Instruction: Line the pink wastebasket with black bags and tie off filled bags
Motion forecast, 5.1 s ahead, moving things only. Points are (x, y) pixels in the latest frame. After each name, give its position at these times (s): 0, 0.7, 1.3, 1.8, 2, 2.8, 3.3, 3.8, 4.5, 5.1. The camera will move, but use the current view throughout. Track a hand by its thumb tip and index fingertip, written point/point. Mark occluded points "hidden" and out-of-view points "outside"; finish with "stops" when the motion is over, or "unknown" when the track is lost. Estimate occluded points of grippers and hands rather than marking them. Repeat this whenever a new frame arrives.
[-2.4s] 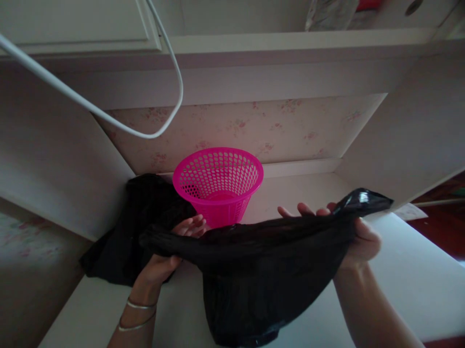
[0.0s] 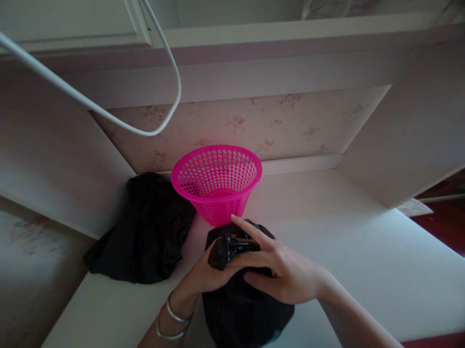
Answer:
filled black trash bag: (246, 295) (247, 285) (238, 286) (243, 290) (244, 292) (247, 289) (247, 274) (251, 283) (249, 294) (260, 278)
left hand: (249, 261)/(256, 243) (256, 268)/(250, 264) (242, 245)/(240, 241) (249, 271)/(252, 266) (248, 269)/(261, 263) (245, 274)/(258, 272) (239, 294)/(263, 295) (242, 278)/(245, 282) (254, 238)/(265, 234) (261, 252)/(257, 220)
right hand: (254, 277)/(224, 268) (250, 214)/(247, 222) (242, 277)/(243, 281) (254, 255)/(242, 245) (262, 254)/(249, 244) (253, 248)/(245, 251) (265, 211)/(265, 224) (263, 208)/(264, 204) (236, 284)/(233, 253) (254, 248)/(254, 256)

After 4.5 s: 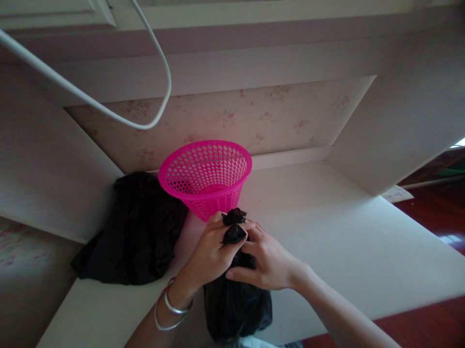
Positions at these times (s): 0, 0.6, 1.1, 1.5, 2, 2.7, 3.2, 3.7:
filled black trash bag: (238, 288) (247, 273) (297, 208) (305, 192) (294, 196) stops
pink plastic wastebasket: (206, 180) (206, 180) (206, 180) (206, 180) (206, 180) (206, 180) (220, 191) (219, 195)
empty black bin liner: (134, 231) (134, 231) (134, 231) (134, 231) (134, 231) (134, 231) (139, 232) (163, 261)
left hand: (243, 232)/(255, 228) (250, 246)/(245, 215) (230, 247)/(231, 241) (233, 253)/(235, 251) (199, 250)/(199, 249) (118, 230)/(112, 228) (130, 233)/(120, 231) (141, 268)/(144, 272)
right hand: (227, 278)/(224, 248) (245, 242)/(246, 250) (308, 197)/(308, 204) (308, 173)/(311, 180) (294, 188)/(298, 174) (235, 193)/(233, 175) (263, 208)/(258, 195) (242, 259)/(239, 262)

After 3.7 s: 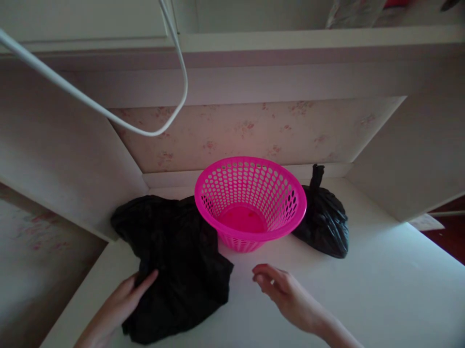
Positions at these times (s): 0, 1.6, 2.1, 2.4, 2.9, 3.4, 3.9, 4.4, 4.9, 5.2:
pink plastic wastebasket: (248, 203) (248, 203) (248, 203) (248, 203) (248, 203) (248, 203) (248, 203) (248, 203) (244, 231) (243, 248)
empty black bin liner: (178, 266) (108, 105) (204, 154) (223, 164) (235, 171) (231, 179) (248, 200) (246, 198) (243, 237) (247, 256)
right hand: (259, 275)/(253, 278) (235, 162)/(233, 166) (271, 154)/(273, 151) (262, 149)/(271, 119) (266, 156)/(270, 122) (287, 168)/(277, 171) (319, 196)/(308, 192) (332, 176)/(316, 166) (311, 206)/(303, 187) (324, 228)/(320, 199)

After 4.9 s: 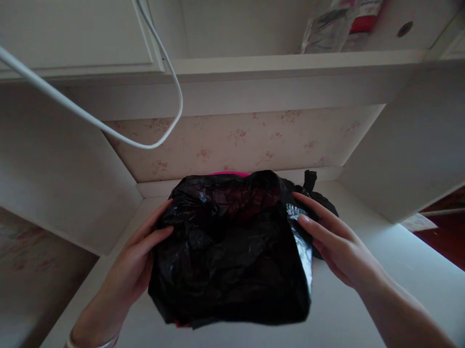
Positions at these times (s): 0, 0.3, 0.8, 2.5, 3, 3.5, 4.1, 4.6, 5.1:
pink plastic wastebasket: (232, 242) (233, 259) (236, 261) (236, 261) (236, 261) (236, 261) (238, 262) (240, 264) (231, 258)
empty black bin liner: (232, 247) (237, 268) (239, 272) (236, 261) (238, 260) (237, 258) (238, 262) (240, 264) (230, 258)
left hand: (175, 225)/(170, 203) (159, 257)/(155, 231) (157, 280)/(145, 251) (181, 206)/(178, 206) unknown
right hand: (297, 213)/(291, 194) (312, 235)/(309, 205) (327, 312)/(306, 288) (287, 199)/(281, 192) (265, 199)/(263, 203) (293, 198)/(283, 188) outside/(251, 279) outside/(254, 324) unknown

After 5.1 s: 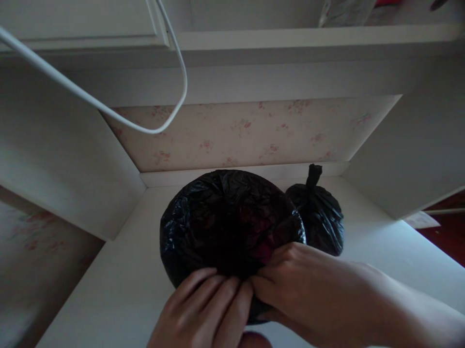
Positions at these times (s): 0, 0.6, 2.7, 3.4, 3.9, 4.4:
pink plastic wastebasket: (233, 246) (234, 249) (228, 259) (226, 262) (238, 252) (235, 256)
empty black bin liner: (233, 246) (234, 249) (228, 257) (226, 262) (238, 248) (235, 256)
left hand: (257, 343)/(244, 295) (176, 347)/(175, 276) (200, 335)/(184, 310) (175, 291)/(175, 280) outside/(237, 294) (187, 285)/(181, 286)

